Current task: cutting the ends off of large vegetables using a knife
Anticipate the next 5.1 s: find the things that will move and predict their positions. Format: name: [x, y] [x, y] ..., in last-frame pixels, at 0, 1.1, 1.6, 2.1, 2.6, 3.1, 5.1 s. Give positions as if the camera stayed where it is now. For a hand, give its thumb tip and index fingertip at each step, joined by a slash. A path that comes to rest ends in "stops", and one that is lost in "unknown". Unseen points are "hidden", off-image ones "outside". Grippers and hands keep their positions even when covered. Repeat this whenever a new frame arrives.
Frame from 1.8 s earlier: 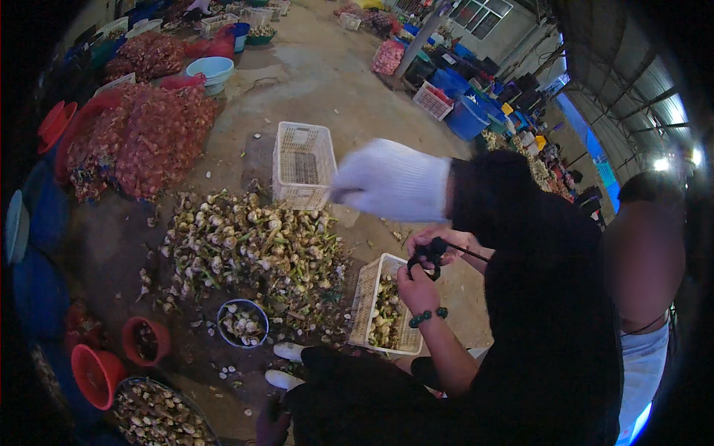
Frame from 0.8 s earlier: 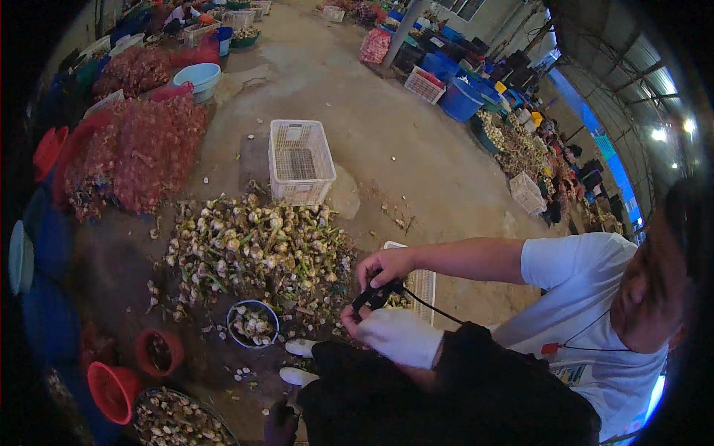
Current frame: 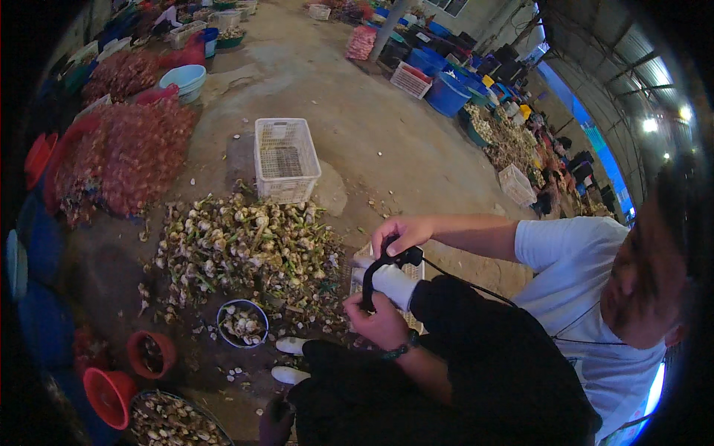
left hand: [290, 411]/[283, 397] [288, 420]/[281, 408] [276, 416]/[266, 402] [284, 416]/[272, 401] [284, 416]/[273, 400] [285, 417]/[273, 400] [285, 421]/[273, 409]
right hand: [361, 282]/[356, 278] [322, 228]/[323, 226] [285, 183]/[283, 182] [284, 190]/[291, 183] [291, 257]/[291, 247] [379, 215]/[343, 213] [369, 162]/[350, 167]

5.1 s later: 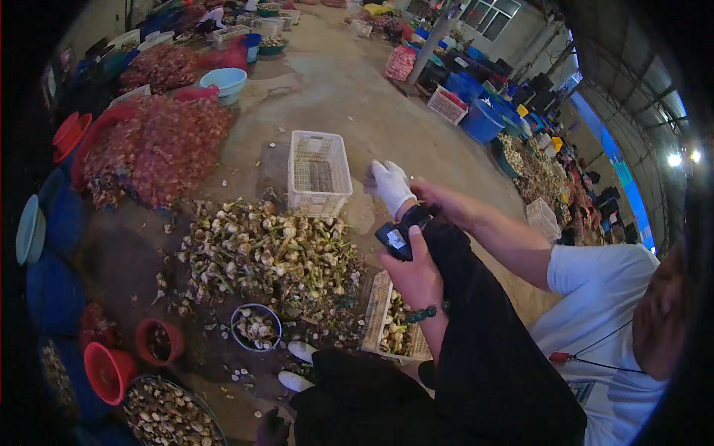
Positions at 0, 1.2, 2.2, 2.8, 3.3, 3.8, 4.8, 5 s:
left hand: [287, 423]/[278, 410] [259, 409]/[249, 400] [251, 420]/[238, 417] [239, 439]/[230, 434] [259, 441]/[252, 437] [281, 432]/[273, 431] outside/[272, 445] outside
right hand: [410, 188]/[391, 191] [322, 261]/[324, 258] [278, 341]/[281, 338] [270, 346]/[276, 342] [284, 338]/[288, 333] stops

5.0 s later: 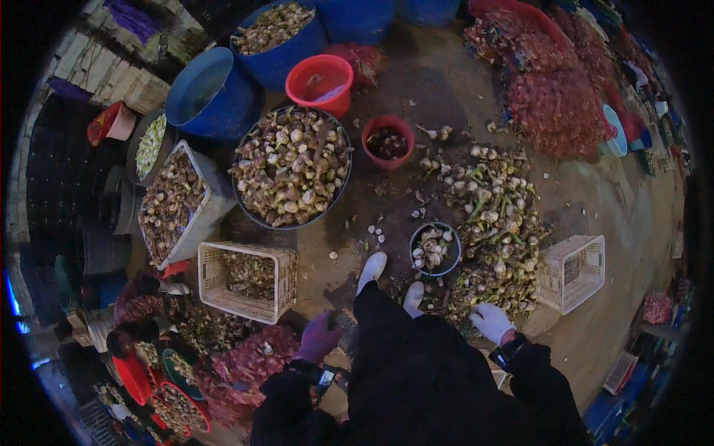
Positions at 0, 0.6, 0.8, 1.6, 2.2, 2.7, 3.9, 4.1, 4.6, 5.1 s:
broad-bladed knife: hidden hidden hidden hidden hidden [468, 291] [451, 284] [449, 292] [450, 309] [439, 317]
left hand: [341, 328]/[334, 313] [352, 336]/[345, 323] [362, 330]/[357, 317] [357, 224]/[358, 215] [369, 245]/[371, 238] [388, 277]/[388, 271] [381, 208]/[384, 199] [367, 220]/[369, 207] [389, 244]/[394, 240] [398, 238]/[396, 240]
right hand: [472, 317]/[476, 316] [467, 316]/[471, 315] [461, 315]/[466, 314] [429, 319]/[431, 321] [432, 333]/[433, 335] [442, 332]/[442, 337] [441, 299]/[449, 297] [443, 305]/[447, 305] [443, 322]/[442, 325] [433, 331]/[434, 333]

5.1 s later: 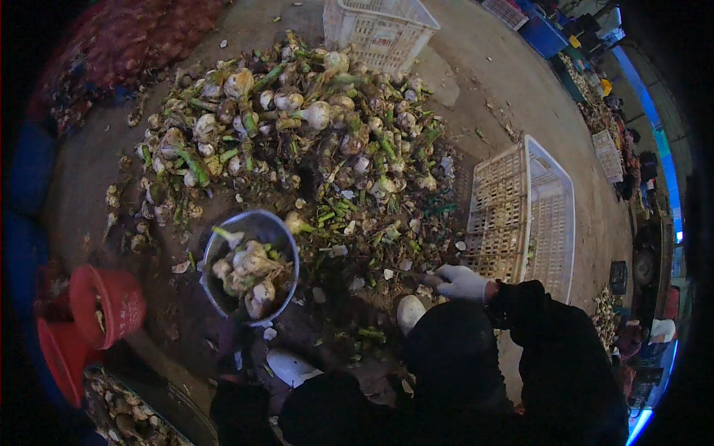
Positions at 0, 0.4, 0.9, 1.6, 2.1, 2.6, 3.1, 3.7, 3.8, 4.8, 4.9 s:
small blue-rimmed bucket: [250, 268] [231, 345] [234, 343] [234, 341] [314, 308] [331, 305] stops
broad-bladed knife: [415, 278] [407, 289] [384, 299] [379, 288] [407, 244] [356, 222] [363, 219] [354, 231] [343, 236] [363, 237] [364, 242]
small garlic bulb with green stalk: [295, 222] [295, 222] [295, 222] [295, 222] [295, 222] [295, 222] [303, 226] [310, 255] [320, 262] [310, 279] [310, 279]
left hand: [252, 319]/[258, 320] [235, 382]/[234, 377] [243, 380]/[242, 374] [235, 372]/[233, 367] [285, 341]/[281, 337] [275, 268]/[268, 248] [311, 237]/[303, 220] [314, 262]/[305, 248] [318, 268]/[313, 244] [309, 291]/[302, 263] [309, 254]/[297, 228]
right hand: [443, 289]/[446, 282] [433, 301]/[432, 293] [419, 320]/[416, 304] [401, 309]/[401, 284] [423, 272]/[420, 243] [389, 254]/[388, 231] [381, 246]/[383, 233] [356, 246]/[365, 246] [347, 248]/[352, 244] [370, 259]/[376, 253] [373, 262]/[378, 255]

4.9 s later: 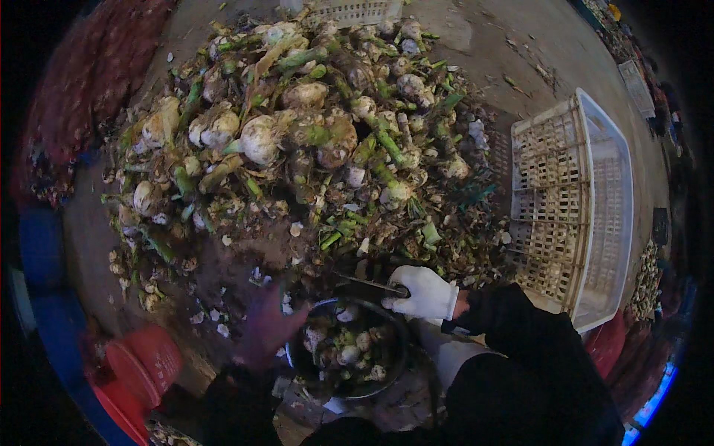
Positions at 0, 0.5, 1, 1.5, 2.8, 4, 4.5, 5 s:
broad-bladed knife: [370, 283] [373, 274] [370, 267] [348, 280] [372, 261] [370, 268] [365, 278] [357, 277]
large muddy garlic bulb: [297, 129] [297, 129] [325, 268] [331, 294] [327, 305] hidden hidden hidden
brownish garlic bulb with stalk: [336, 140] [336, 140] [336, 140] [336, 140] [336, 140] [336, 140] [292, 290] [313, 317]
left hand: [307, 307]/[287, 275] [322, 219]/[302, 215] [294, 317]/[292, 302] [343, 333]/[324, 286] [330, 331]/[305, 278] [285, 263]/[259, 236] [288, 278]/[281, 268] [308, 328]/[298, 301]
right hand: [386, 303]/[394, 285] [395, 297]/[400, 282] [382, 294]/[388, 279] [357, 307]/[366, 288] [375, 282]/[384, 274] [374, 290]/[383, 278] [371, 297]/[382, 284] [362, 297]/[370, 284]

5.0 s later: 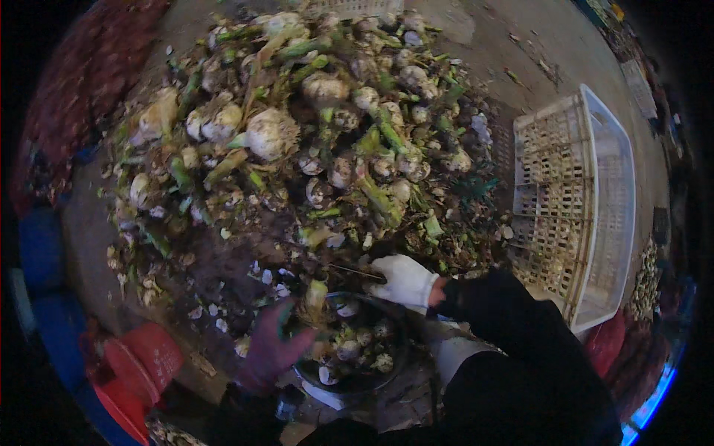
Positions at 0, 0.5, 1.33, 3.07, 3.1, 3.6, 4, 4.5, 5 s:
broad-bladed knife: [357, 271] [348, 240] [334, 323] [382, 245] [381, 245] [375, 250] [372, 265] [372, 253] [356, 276]
brownish garlic bulb with stalk: [314, 311] [342, 304] [317, 305] [384, 327] [384, 327] [384, 327] [384, 327] [384, 327] hidden
dirty garlic bulb with green stalk: [319, 192] [319, 192] [319, 192] [319, 192] [319, 192] [300, 229] [279, 271] [316, 295] [330, 277]
left hand: [309, 323]/[297, 295] [345, 337]/[318, 282] [334, 345]/[307, 302] [299, 263]/[280, 230] [301, 254]/[280, 220] [288, 251]/[269, 216] [276, 296]/[275, 267] [306, 312]/[296, 283] [317, 306]/[296, 272]
right hand: [363, 291]/[370, 278] [356, 282]/[353, 285] [366, 328]/[368, 309] [392, 271]/[400, 265] [390, 271]/[400, 265] [385, 276]/[392, 266] [377, 284]/[387, 276] [374, 277]/[385, 267] [362, 295]/[372, 282]

